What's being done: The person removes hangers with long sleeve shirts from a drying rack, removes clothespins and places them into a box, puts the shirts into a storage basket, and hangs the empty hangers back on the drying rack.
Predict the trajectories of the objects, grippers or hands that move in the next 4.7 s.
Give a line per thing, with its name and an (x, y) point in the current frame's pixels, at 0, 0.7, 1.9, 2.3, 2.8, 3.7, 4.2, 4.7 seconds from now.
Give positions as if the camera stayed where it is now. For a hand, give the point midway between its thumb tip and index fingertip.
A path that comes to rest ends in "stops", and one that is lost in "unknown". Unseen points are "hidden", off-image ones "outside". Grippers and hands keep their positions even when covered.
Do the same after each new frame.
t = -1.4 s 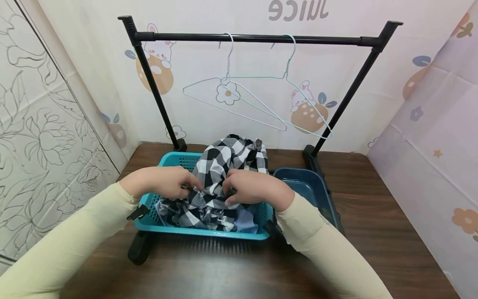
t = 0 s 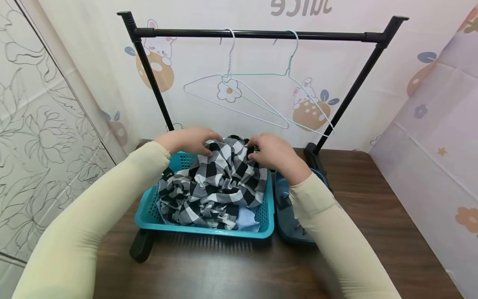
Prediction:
black and white checkered shirt: (218, 184) (217, 184) (207, 191) (208, 196) stops
left hand: (225, 148) (219, 151) (204, 167) (209, 180) (212, 183) (197, 191) (197, 197) (199, 185)
right hand: (254, 152) (267, 152) (239, 183) (233, 188) (230, 190) (223, 205) (228, 209) (226, 199)

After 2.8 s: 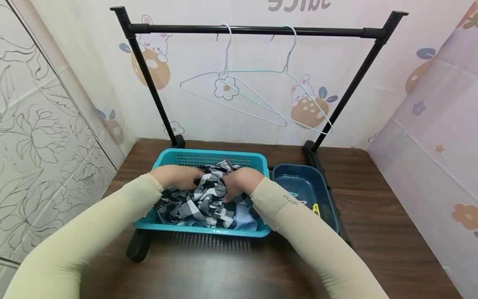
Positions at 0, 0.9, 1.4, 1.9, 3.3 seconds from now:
left hand: (209, 182) (195, 191) (195, 196) (197, 184) unknown
right hand: (228, 188) (221, 204) (226, 208) (224, 198) unknown

